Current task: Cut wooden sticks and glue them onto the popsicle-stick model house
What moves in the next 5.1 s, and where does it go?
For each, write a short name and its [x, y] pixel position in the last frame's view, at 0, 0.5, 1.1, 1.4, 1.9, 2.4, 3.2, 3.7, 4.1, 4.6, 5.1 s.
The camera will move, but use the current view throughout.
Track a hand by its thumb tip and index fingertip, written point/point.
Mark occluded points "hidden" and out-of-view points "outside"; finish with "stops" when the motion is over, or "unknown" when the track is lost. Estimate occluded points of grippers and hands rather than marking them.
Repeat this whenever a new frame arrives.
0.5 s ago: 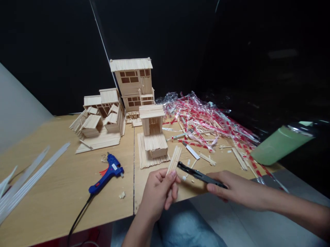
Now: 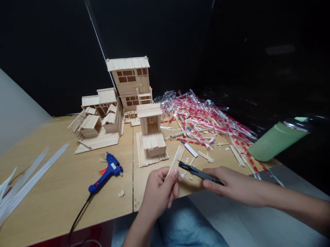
black cutting pliers: [199, 174] [199, 172] [201, 173] [202, 174] [202, 174] [209, 172] [212, 166] [212, 176] [211, 176] [209, 171] [207, 167]
small panel of wooden sticks: [175, 163] [176, 164] [177, 163] [179, 164] [180, 164] [185, 167] [177, 154] [178, 158] [179, 159] [181, 159] [179, 160]
left hand: [180, 168]/[181, 181] [180, 169]/[180, 184] [182, 169]/[182, 184] [183, 170]/[184, 184] [185, 169]/[186, 183] [191, 168]/[192, 181] [178, 157]/[177, 155] [181, 157]/[182, 162] [181, 159]/[182, 161] stops
right hand: [200, 185]/[205, 188] [198, 180]/[208, 187] [200, 180]/[211, 190] [202, 181]/[210, 190] [199, 184]/[209, 189] [204, 180]/[217, 190] [214, 163]/[218, 186] [208, 171]/[211, 193] [207, 173]/[215, 197] [204, 175]/[217, 192] [202, 168]/[214, 190]

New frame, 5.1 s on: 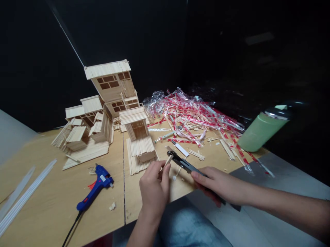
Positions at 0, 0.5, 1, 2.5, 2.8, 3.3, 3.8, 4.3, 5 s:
black cutting pliers: [193, 170] [192, 171] [192, 170] [190, 136] [195, 138] stops
small panel of wooden sticks: [166, 165] [166, 168] [168, 166] [155, 161] [154, 155] [143, 136] [142, 130] stops
left hand: [168, 165]/[169, 166] [171, 165]/[171, 167] [173, 165]/[173, 169] [155, 163]/[164, 155] [155, 159]/[158, 151] [142, 137]/[145, 136] [139, 132]/[141, 130] stops
right hand: [188, 172]/[203, 192] [186, 176]/[197, 187] [187, 174]/[203, 191] [191, 138]/[197, 136] [160, 155]/[159, 151] [144, 128]/[144, 130] [149, 125]/[149, 126] [147, 132]/[146, 131] [147, 132]/[147, 132]

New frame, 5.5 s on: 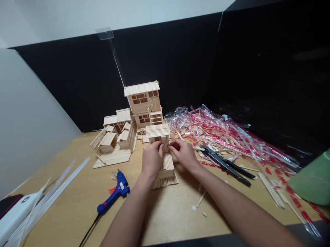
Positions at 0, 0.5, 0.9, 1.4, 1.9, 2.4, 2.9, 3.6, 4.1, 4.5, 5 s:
black cutting pliers: [223, 163] [223, 163] [221, 160] [224, 158] [236, 171] [227, 164] [226, 184] [191, 187] [201, 207] [200, 223] [207, 224]
small panel of wooden sticks: [165, 145] [165, 145] [153, 158] [174, 183] [206, 169] [209, 163] [206, 184] [181, 197] [171, 195] [168, 199] [170, 200]
left hand: [162, 145]/[164, 145] [163, 145]/[165, 144] [154, 159]/[156, 158] [176, 183]/[177, 183] [222, 165]/[215, 174] [226, 169]/[214, 177] [224, 197]/[211, 201] [199, 199]/[198, 205] [170, 198]/[180, 202] [174, 199]/[175, 203] [178, 197]/[178, 206]
right hand: [169, 147]/[169, 147] [169, 147]/[169, 147] [218, 161]/[221, 154] [228, 169]/[231, 163] [237, 177]/[234, 185] [239, 173]/[234, 181] [219, 145]/[219, 151] outside/[205, 191] [202, 243]/[192, 205] outside/[199, 225] outside/[203, 223]

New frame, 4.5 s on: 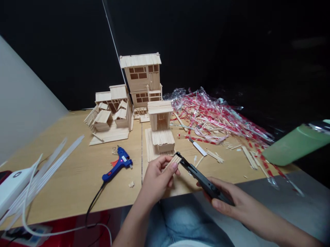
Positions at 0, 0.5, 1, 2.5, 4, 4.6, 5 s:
black cutting pliers: [200, 178] [204, 180] [202, 177] [213, 165] [235, 148] [228, 156] [227, 156]
small panel of wooden sticks: [173, 163] [174, 164] [173, 164] [187, 149] [192, 139] [196, 143] [196, 143]
left hand: [180, 162]/[178, 167] [181, 162]/[181, 169] [179, 162]/[180, 166] [191, 149]/[190, 161] [199, 137]/[197, 145] [206, 141]/[202, 149] [204, 143]/[201, 149]
right hand: [208, 199]/[196, 182] [211, 200]/[199, 181] [211, 193]/[200, 181] [209, 177]/[213, 179] [226, 150]/[226, 164] [229, 169]/[227, 172] [228, 169]/[221, 169]

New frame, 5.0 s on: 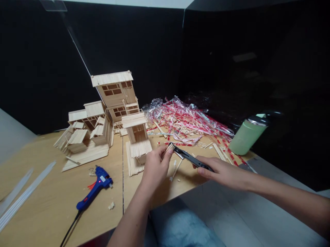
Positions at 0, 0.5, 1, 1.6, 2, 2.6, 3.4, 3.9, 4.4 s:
black cutting pliers: [191, 159] [190, 158] [188, 157] [187, 156] [186, 154] [192, 156] [190, 157] [188, 157] [187, 157]
small panel of wooden sticks: [168, 151] [167, 151] [165, 149] [164, 147] [163, 146] [166, 147] [169, 150] stops
left hand: [173, 150]/[173, 156] [171, 150]/[169, 160] [170, 148]/[169, 157] [168, 147]/[167, 156] [167, 146]/[164, 156] [170, 145]/[170, 154] [175, 148]/[174, 157] [173, 148]/[169, 158] [173, 148]/[169, 159]
right hand: [194, 170]/[194, 170] [192, 169]/[195, 171] [191, 168]/[193, 170] [189, 167]/[189, 164] [186, 166]/[192, 164] [189, 157]/[193, 168] [194, 169]/[191, 162] [192, 166]/[192, 169] [192, 166]/[192, 168]

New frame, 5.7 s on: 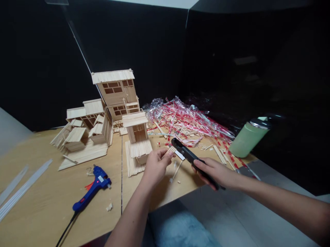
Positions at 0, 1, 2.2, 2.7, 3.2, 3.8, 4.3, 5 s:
black cutting pliers: [195, 162] [191, 163] [195, 164] [193, 160] [191, 159] [189, 159] [189, 159] [188, 157]
right hand: [192, 161]/[196, 175] [193, 169]/[198, 180] [198, 170]/[201, 182] [196, 171]/[192, 168] [192, 172]/[197, 167] [189, 171]/[197, 168] [188, 171]/[195, 170] [187, 165]/[194, 170]

